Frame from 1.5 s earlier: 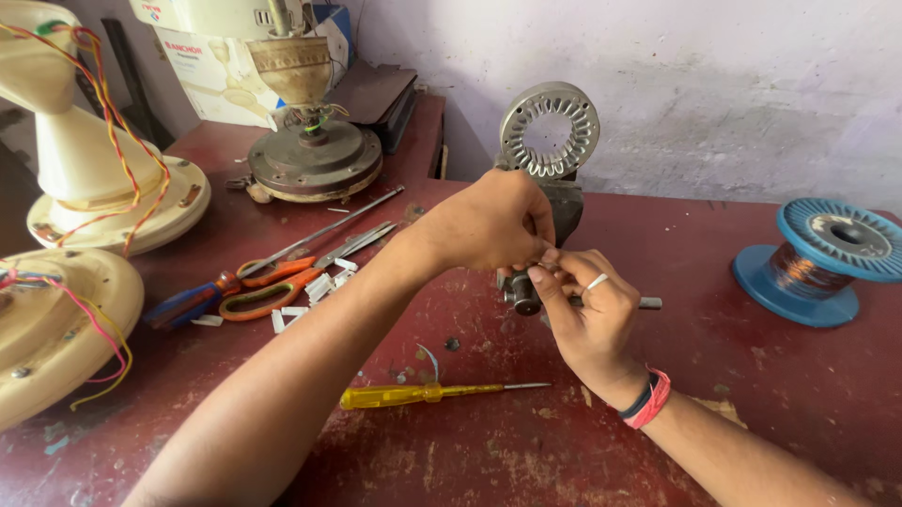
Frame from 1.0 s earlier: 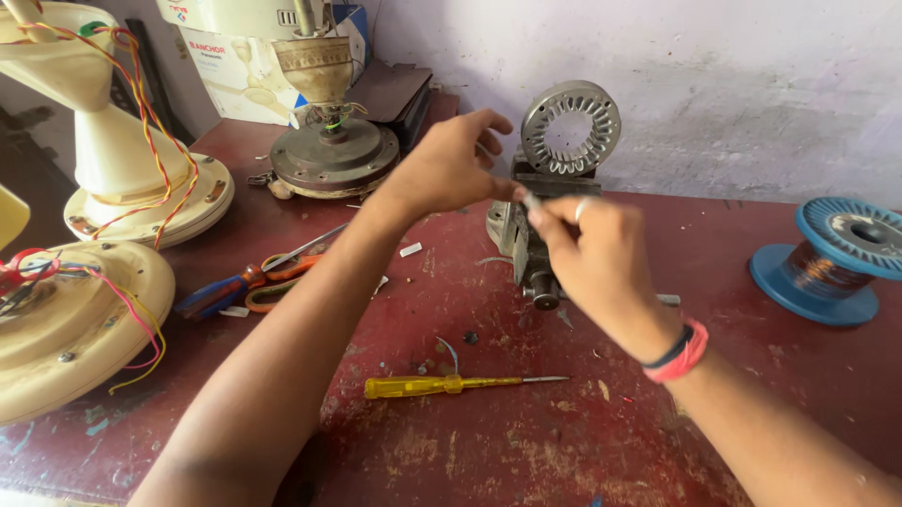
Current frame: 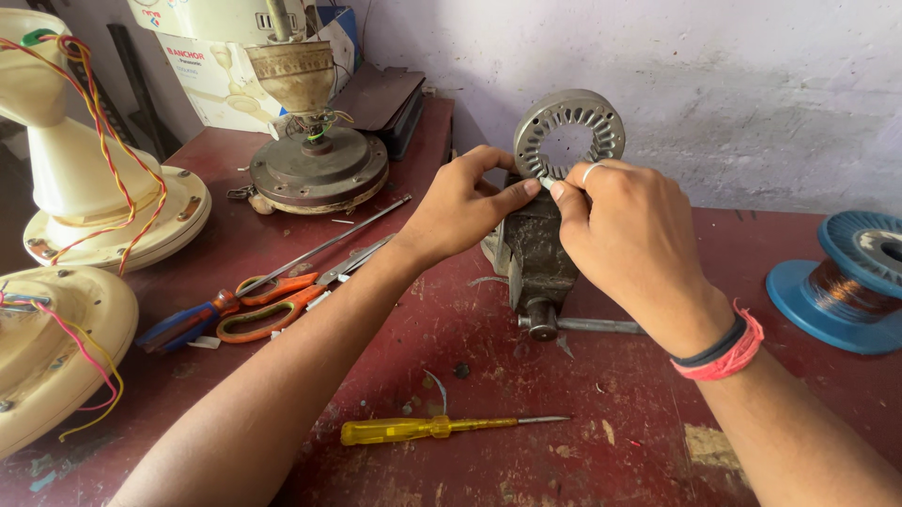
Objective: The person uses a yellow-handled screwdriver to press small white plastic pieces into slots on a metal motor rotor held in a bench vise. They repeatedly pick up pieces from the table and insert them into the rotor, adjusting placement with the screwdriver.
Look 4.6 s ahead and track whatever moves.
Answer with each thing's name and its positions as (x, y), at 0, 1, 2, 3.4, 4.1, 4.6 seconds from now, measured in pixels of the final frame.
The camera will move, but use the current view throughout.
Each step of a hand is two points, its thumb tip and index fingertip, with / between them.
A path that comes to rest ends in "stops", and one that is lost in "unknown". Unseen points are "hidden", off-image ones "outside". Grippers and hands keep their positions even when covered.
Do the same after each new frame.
small white plastic piece: (547, 183) (553, 186) (591, 210) stops
left hand: (538, 186)/(518, 175) (541, 177)/(516, 176) (573, 202)/(548, 201) (582, 219)/(553, 209) (574, 207)/(568, 174) (538, 192)/(540, 170)
right hand: (557, 187)/(574, 200) (546, 198)/(558, 196) (584, 210)/(603, 224) (625, 228)/(632, 228) (775, 118)/(753, 162) (706, 159)/(690, 189)

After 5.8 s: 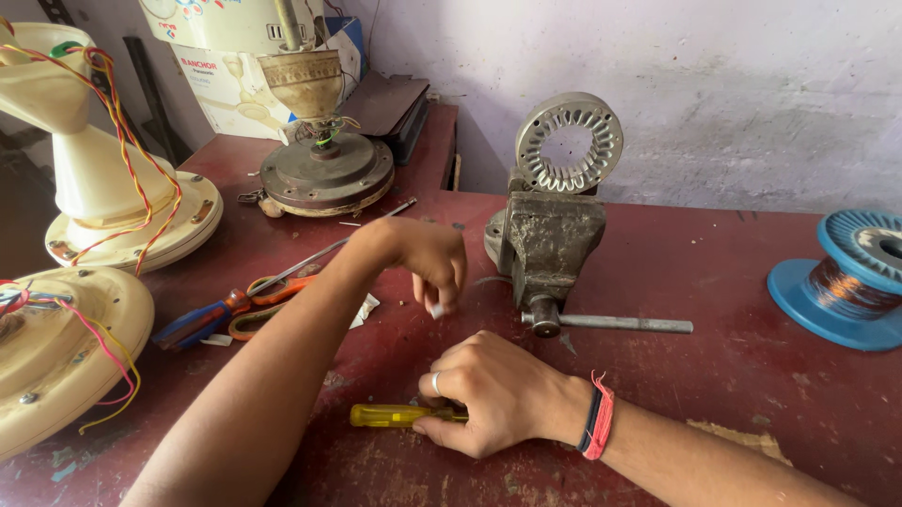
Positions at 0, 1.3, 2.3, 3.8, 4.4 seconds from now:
small white plastic piece: (437, 310) (436, 347) (443, 352) (451, 390) (486, 438)
left hand: (444, 311)/(446, 310) (426, 339)/(442, 322) (435, 345)/(451, 316) (443, 390)/(448, 343) (475, 425)/(483, 360)
right hand: (427, 434)/(449, 409) (449, 352)/(445, 347) (477, 363)/(453, 360) (512, 410)/(498, 409) (529, 496)/(516, 468)

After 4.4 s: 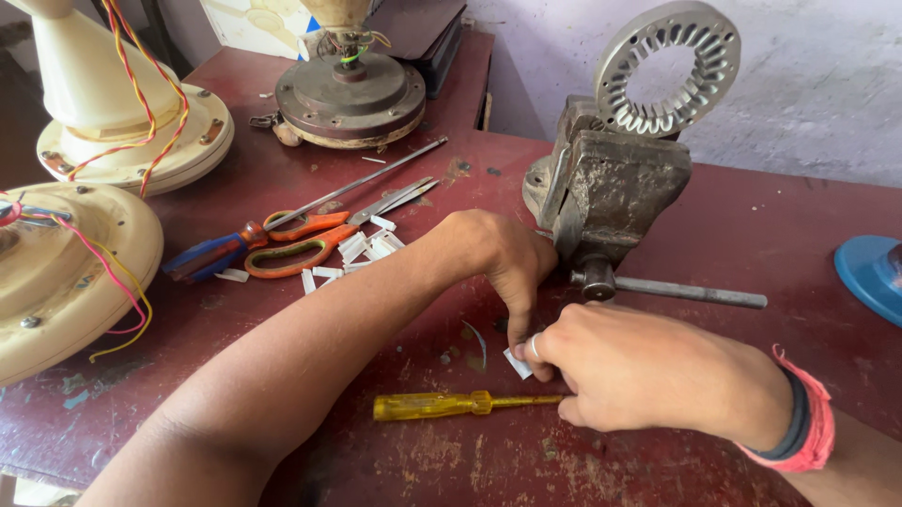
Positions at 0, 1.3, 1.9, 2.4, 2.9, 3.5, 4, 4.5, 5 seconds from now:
yellow-handled screwdriver: (479, 403) (668, 271) (655, 262) (647, 257) (649, 256) (664, 280) (661, 279) (659, 294) (654, 276)
small white plastic piece: (519, 363) (535, 359) (532, 352) (528, 346) (522, 340) stops
left hand: (509, 351)/(514, 296) (523, 353)/(515, 302) (525, 352)/(505, 301) (523, 347)/(513, 297) (516, 340)/(507, 290) (520, 335)/(507, 288) stops
right hand: (565, 411)/(553, 388) (570, 347)/(578, 326) (557, 344)/(574, 324) (552, 338)/(560, 329) (553, 330)/(559, 324) (555, 334)/(561, 329) (554, 337)/(562, 330) (546, 337)/(555, 334) (546, 336)/(558, 331)

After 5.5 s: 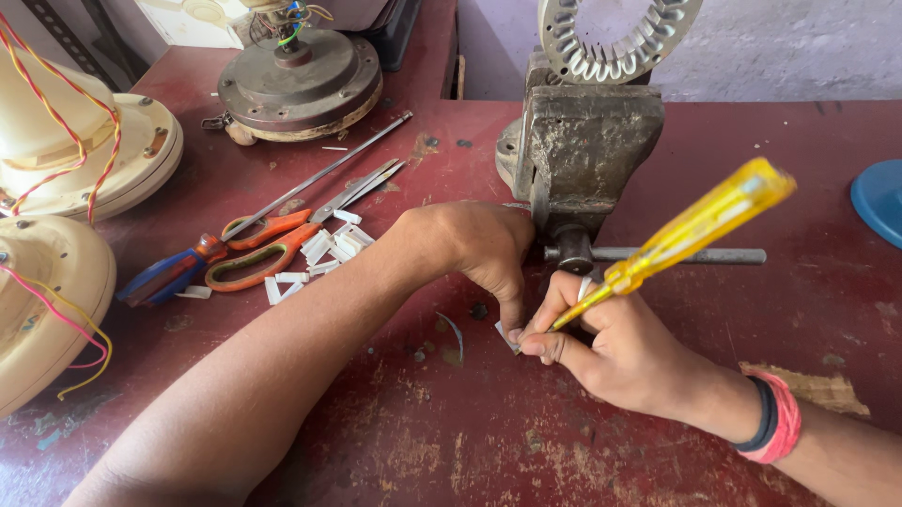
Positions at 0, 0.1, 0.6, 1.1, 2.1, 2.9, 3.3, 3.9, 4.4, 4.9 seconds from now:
yellow-handled screwdriver: (644, 263) (648, 246) (644, 253) (652, 233) (648, 243) (646, 240) (648, 235) (637, 245) (653, 232) (634, 237)
small white plastic piece: (509, 338) (511, 337) (507, 332) (510, 334) (511, 332) (507, 329) (510, 329) (500, 331) (502, 326) (487, 291)
left hand: (504, 338)/(498, 282) (505, 338)/(498, 280) (501, 333)/(499, 276) (501, 335)/(493, 276) (502, 335)/(491, 270) (501, 335)/(495, 266) (501, 335)/(495, 267) (496, 337)/(495, 267) (497, 325)/(484, 268) (500, 194)/(492, 221)
right hand: (532, 343)/(542, 339) (534, 334)/(549, 328) (532, 333)/(542, 329) (535, 319)/(548, 316) (533, 320)/(552, 320) (531, 324)/(549, 321) (537, 319)/(555, 317) (524, 327)/(544, 324) (528, 305)/(552, 307) (517, 279)/(536, 286)

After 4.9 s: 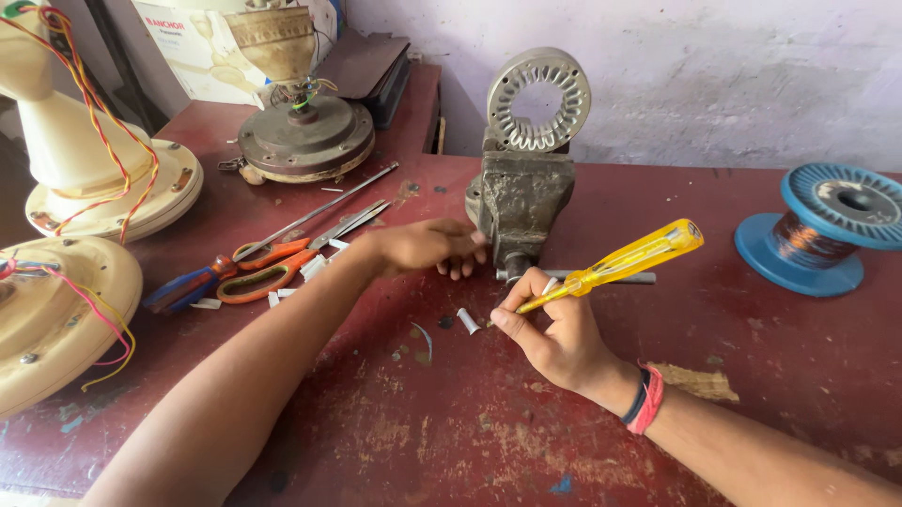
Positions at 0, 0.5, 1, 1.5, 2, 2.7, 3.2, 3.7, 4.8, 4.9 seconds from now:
yellow-handled screwdriver: (592, 279) (625, 273) (630, 279) (632, 282) (632, 280) (628, 280) (621, 281) (606, 299) (584, 298) (583, 296)
small white plastic piece: (468, 320) (468, 320) (475, 320) (460, 318) (468, 333) (480, 357) (480, 350) (480, 359) (483, 371) (482, 372)
left hand: (483, 241)/(476, 264) (477, 279)/(459, 233) (469, 334)/(475, 326) (454, 338)/(469, 320) (479, 365)/(499, 328) (477, 346)/(476, 343) (465, 341)/(483, 334) (471, 348)/(486, 340) (478, 361)/(477, 342) (479, 362)/(477, 343)
right hand: (497, 312)/(513, 319) (524, 299)/(538, 303) (526, 307)/(542, 311) (526, 312)/(543, 316) (526, 312)/(543, 314) (521, 313)/(539, 316) (515, 324)/(531, 327) (503, 352)/(517, 348) (491, 370)/(511, 363) (492, 369)/(510, 362)

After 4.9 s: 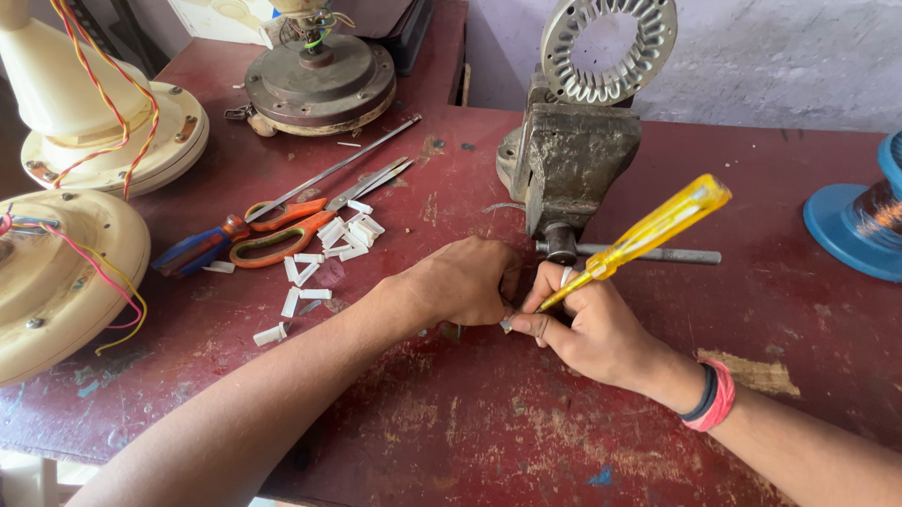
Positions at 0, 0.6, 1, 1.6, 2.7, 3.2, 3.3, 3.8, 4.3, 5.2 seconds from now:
yellow-handled screwdriver: (616, 255) (614, 250) (621, 237) (622, 249) (620, 241) (837, 227) (854, 199) (660, 154) (611, 179) (628, 184)
small white plastic piece: (506, 325) (508, 324) (510, 323) (512, 322) (510, 316) (500, 311) (503, 308) (533, 261) (524, 74) (550, 89)
left hand: (503, 315)/(501, 298) (509, 318)/(498, 300) (504, 316)/(499, 303) (506, 321)/(503, 307) (505, 316)/(501, 301) (492, 335)/(520, 300) (500, 326)/(522, 303) (535, 267)/(555, 255) (524, 75)/(526, 68) (548, 93)/(546, 84)
right hand: (517, 323)/(535, 317) (519, 319)/(536, 313) (526, 306)/(545, 306) (526, 315)/(544, 312) (529, 301)/(550, 302) (686, 226)/(696, 222) (738, 194)/(750, 192) (669, 195)/(677, 185) (627, 206)/(637, 203) (645, 211)/(656, 208)

